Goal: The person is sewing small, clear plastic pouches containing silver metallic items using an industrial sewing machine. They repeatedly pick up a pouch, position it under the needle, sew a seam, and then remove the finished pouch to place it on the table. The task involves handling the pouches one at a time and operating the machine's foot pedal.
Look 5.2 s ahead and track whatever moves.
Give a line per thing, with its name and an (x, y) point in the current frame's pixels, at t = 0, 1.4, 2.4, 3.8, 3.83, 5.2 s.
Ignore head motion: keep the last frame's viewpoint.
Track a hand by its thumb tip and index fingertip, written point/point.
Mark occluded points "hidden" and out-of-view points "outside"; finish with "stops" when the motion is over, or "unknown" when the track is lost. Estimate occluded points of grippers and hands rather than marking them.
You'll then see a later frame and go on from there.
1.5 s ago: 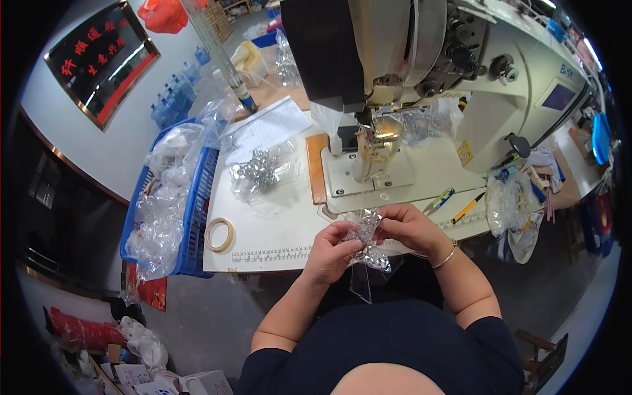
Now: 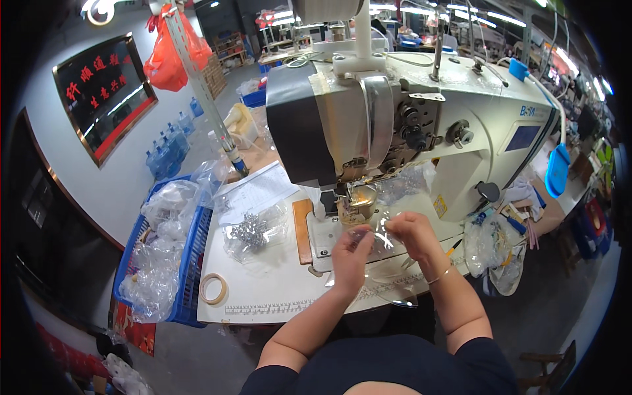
clear plastic piece with silver rhinestone ornament: (380, 237) (351, 203) (351, 204) (354, 279) stops
left hand: (369, 235)/(368, 228) (336, 199)/(339, 191) (336, 199)/(338, 197) (337, 283)/(336, 267) (338, 284)/(337, 269) (348, 299)/(354, 302)
right hand: (389, 224)/(391, 222) (367, 190)/(373, 200) (367, 189)/(372, 200) (376, 273)/(376, 263) (387, 270)/(387, 259) (379, 280)/(378, 271)

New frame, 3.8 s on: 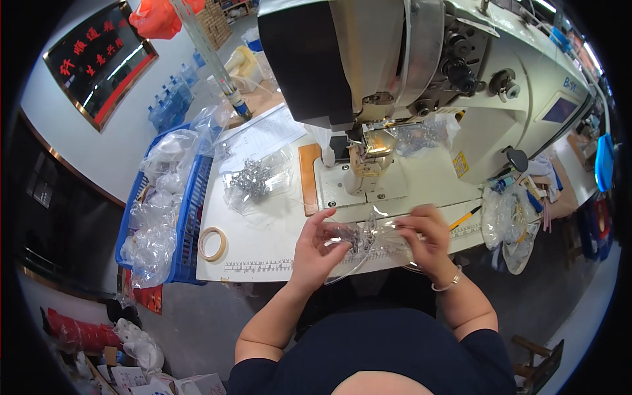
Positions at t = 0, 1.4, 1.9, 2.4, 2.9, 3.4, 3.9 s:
clear plastic piece with silver rhinestone ornament: (363, 237) (362, 242) (360, 242) (363, 247) (367, 250) (369, 243) (364, 235)
green and blue thread snips: hidden (390, 235) (383, 233) (388, 236) (403, 218) (394, 237) (393, 226)
left hand: (346, 243)/(345, 226) (356, 261)/(362, 265) (354, 263)/(360, 267) (356, 267)/(360, 273) (349, 255)/(344, 256) (340, 239)/(347, 223) (352, 271)/(314, 234)
right hand: (402, 232)/(404, 220) (392, 243)/(393, 233) (390, 242)/(391, 230) (395, 243)/(393, 232) (400, 226)/(391, 221) (404, 235)/(373, 225) (372, 241)/(373, 224)

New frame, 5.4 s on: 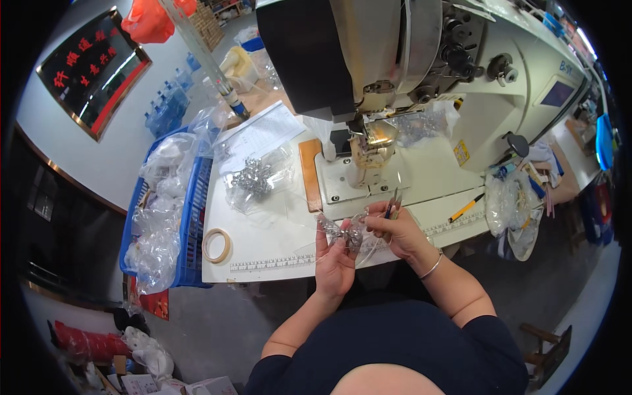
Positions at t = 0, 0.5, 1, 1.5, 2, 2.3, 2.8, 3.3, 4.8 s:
clear plastic piece with silver rhinestone ornament: (348, 233) (353, 231) (242, 166) (257, 172) (255, 173) stops
green and blue thread snips: (393, 205) (388, 208) (407, 202) (444, 203) (436, 197) (436, 197) (450, 210) stops
left hand: (340, 241)/(322, 216) (346, 242)/(329, 217) (237, 173)/(230, 167) (242, 183)/(234, 188) (277, 176)/(258, 156) (278, 170)/(267, 150) (379, 234)/(377, 219) (307, 233)/(304, 230) (356, 244)/(361, 228)
right hand: (369, 222)/(367, 210) (377, 218)/(376, 209) (414, 196)/(405, 194) (445, 200)/(439, 195) (441, 203)/(445, 190) (429, 211)/(431, 193) (400, 228)/(401, 215) (406, 208)/(396, 207) (406, 180)/(409, 180)

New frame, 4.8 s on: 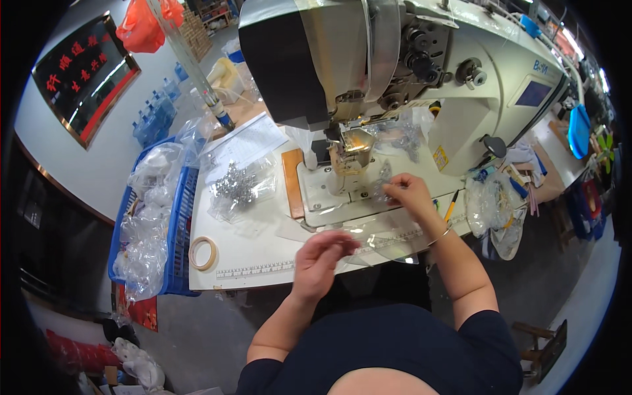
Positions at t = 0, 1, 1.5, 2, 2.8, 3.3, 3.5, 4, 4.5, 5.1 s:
silver rhinestone ornament: (382, 184) (352, 223) (352, 222) (355, 223) (362, 219) (366, 221) (365, 221) (362, 227) (357, 226) (354, 237)
clear plastic cutout piece: (354, 237) (358, 246) (358, 246) (361, 247) (365, 242) (370, 239) (371, 239) (366, 244) (364, 248) (362, 248)
left hand: (336, 248)/(340, 232) (345, 229)/(343, 226) (343, 226)/(341, 224) (345, 225)/(344, 222) (351, 222)/(351, 221) (356, 224)/(355, 222) (356, 223)/(354, 222) (346, 223)/(338, 218) (350, 226)/(351, 222) (348, 236)/(350, 234)
right hand: (385, 186)/(388, 186) (359, 221)/(355, 223) (360, 219)/(354, 223) unknown

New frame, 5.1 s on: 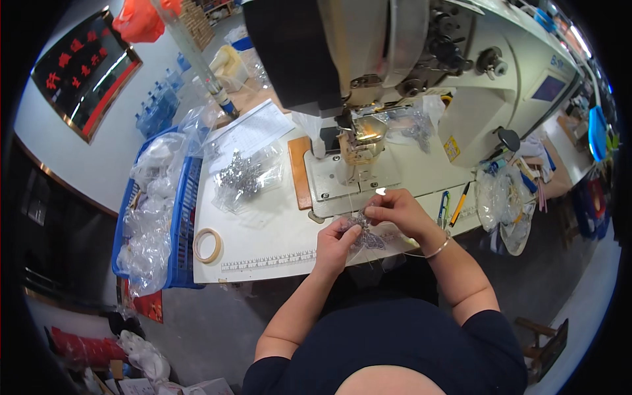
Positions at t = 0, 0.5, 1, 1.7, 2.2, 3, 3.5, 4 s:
silver rhinestone ornament: (363, 229) (348, 226) (349, 232) (341, 240) (367, 245) (358, 217) (352, 225) (351, 227)
clear plastic cutout piece: (371, 240) (356, 241) (357, 247) (342, 266) (364, 267) (359, 235) (353, 244) (352, 247)
left hand: (357, 227)/(359, 226) (340, 222)/(343, 218) (342, 233)/(345, 232) (331, 298)/(343, 219) (354, 247)/(359, 239) (314, 255)/(346, 213) (348, 236)/(349, 214) (349, 233)/(349, 219)
right hand: (366, 211)/(368, 213) (372, 242)/(368, 238) (353, 238)/(359, 238) (369, 245)/(361, 239) (380, 246)/(372, 248) (365, 212)/(364, 216) (356, 228)/(359, 229) (355, 229)/(357, 230)

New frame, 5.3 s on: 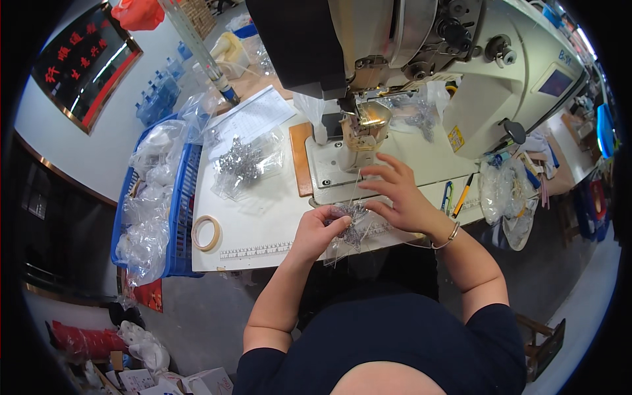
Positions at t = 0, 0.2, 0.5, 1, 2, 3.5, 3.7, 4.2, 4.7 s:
green and blue thread snips: (447, 197) (447, 197) (447, 197) (447, 197) (447, 197) (447, 197) (447, 197) (447, 197) (449, 179)
silver rhinestone ornament: (354, 220) (352, 224) (356, 208) (366, 178) (351, 130) (354, 127) (353, 127) (338, 218) (350, 209)
clear plastic cutout piece: (362, 234) (361, 236) (363, 230) (371, 196) (341, 142) (341, 134) (342, 135) (343, 227) (354, 222)
left hand: (349, 219)/(349, 218) (351, 222)/(350, 221) (339, 195)/(357, 182) (341, 205)/(359, 165) (342, 135)/(347, 135) (341, 122)/(339, 114) (342, 123)/(337, 115) (323, 223)/(326, 208) (341, 222)/(339, 207)
right hand: (369, 209)/(365, 189) (363, 219)/(362, 210) (370, 201)/(375, 196) (381, 169)/(390, 168) (368, 130)/(375, 137) (369, 117)/(373, 120) (368, 119)/(372, 120) (446, 182)/(444, 174) (441, 180)/(437, 173)

